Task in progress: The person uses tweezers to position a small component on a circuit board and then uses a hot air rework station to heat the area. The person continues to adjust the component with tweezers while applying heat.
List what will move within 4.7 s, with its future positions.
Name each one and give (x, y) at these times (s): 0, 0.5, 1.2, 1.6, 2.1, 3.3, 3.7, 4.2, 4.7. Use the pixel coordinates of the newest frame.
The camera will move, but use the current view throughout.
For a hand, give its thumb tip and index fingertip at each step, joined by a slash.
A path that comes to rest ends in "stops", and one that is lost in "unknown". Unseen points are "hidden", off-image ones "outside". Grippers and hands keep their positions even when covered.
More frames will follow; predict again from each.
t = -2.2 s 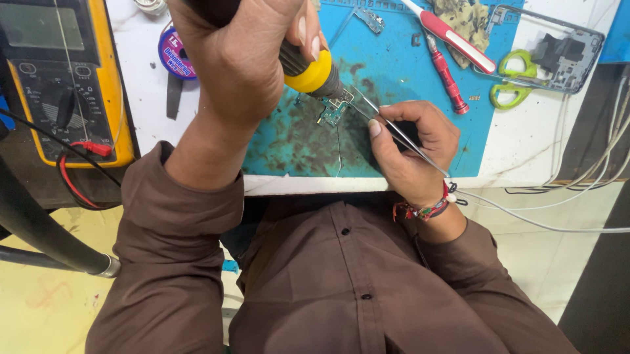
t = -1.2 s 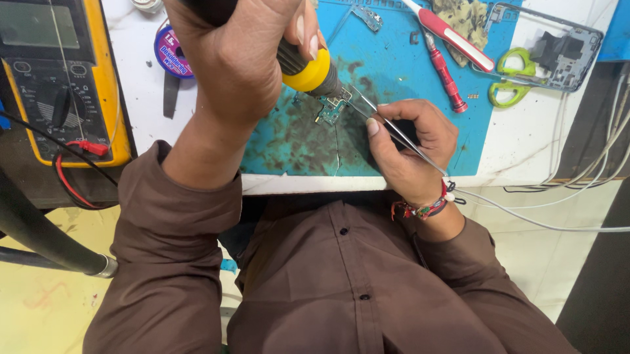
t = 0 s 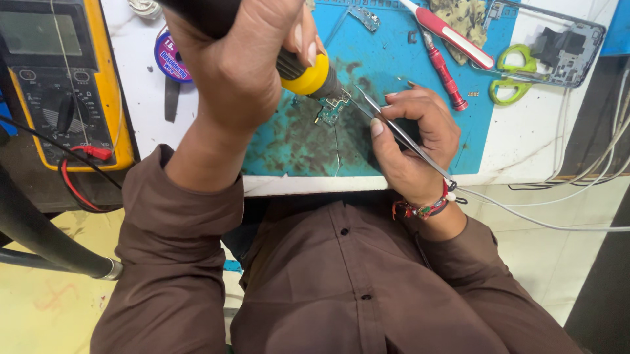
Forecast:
left hand: outside/(305, 17) outside/(297, 31) outside/(302, 27) outside/(302, 31) outside/(300, 27) outside/(304, 25) outside/(297, 29) outside/(297, 36) outside/(301, 17)

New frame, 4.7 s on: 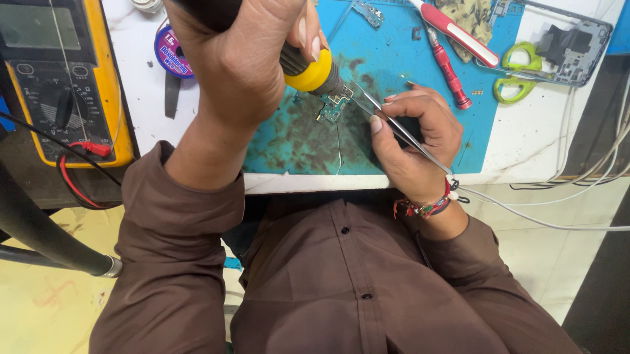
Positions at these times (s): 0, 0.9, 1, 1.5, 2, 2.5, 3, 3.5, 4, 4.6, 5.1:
left hand: outside/(304, 15) outside/(306, 21) outside/(306, 20) outside/(301, 31) outside/(307, 15) outside/(312, 17) outside/(301, 27) outside/(304, 26) outside/(314, 13) outside/(306, 23) outside/(304, 24)

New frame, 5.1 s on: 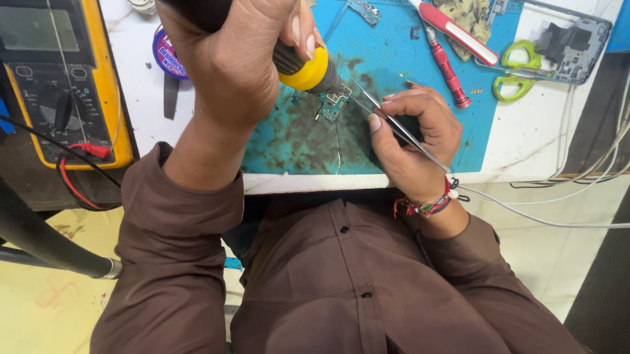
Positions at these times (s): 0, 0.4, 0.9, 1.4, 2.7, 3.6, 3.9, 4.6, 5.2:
left hand: outside/(300, 23) outside/(302, 16) outside/(312, 12) outside/(326, 6) outside/(295, 9) outside/(278, 10) outside/(271, 6) outside/(273, 11) outside/(281, 18)

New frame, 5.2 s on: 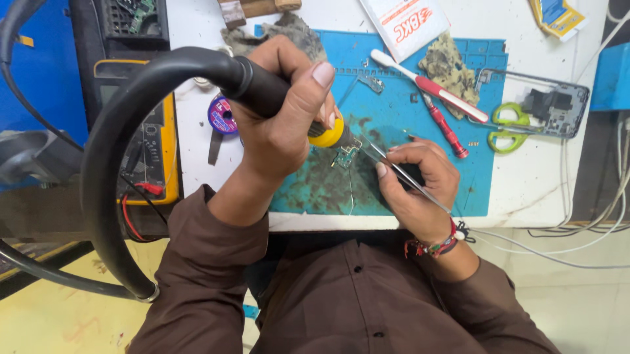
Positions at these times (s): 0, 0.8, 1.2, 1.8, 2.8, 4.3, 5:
left hand: (322, 71)/(305, 101) (325, 69)/(305, 94) (326, 65)/(307, 93) (326, 65)/(307, 93) (329, 59)/(310, 90) stops

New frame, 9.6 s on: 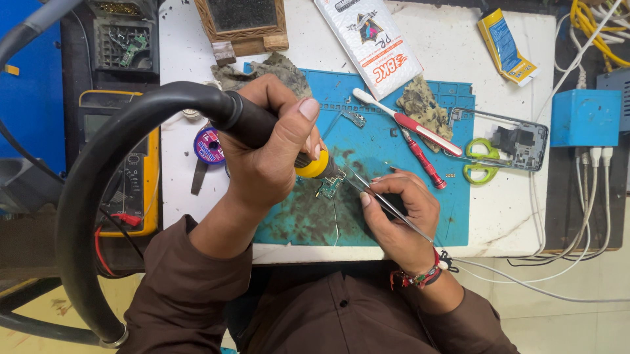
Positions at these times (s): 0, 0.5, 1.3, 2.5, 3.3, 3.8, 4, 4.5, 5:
left hand: (308, 106)/(293, 129) (307, 105)/(292, 128) (309, 105)/(292, 130) (306, 104)/(288, 128) (305, 105)/(290, 129) (306, 105)/(290, 132) (305, 103)/(288, 127) (298, 96)/(283, 119) (296, 96)/(283, 121)

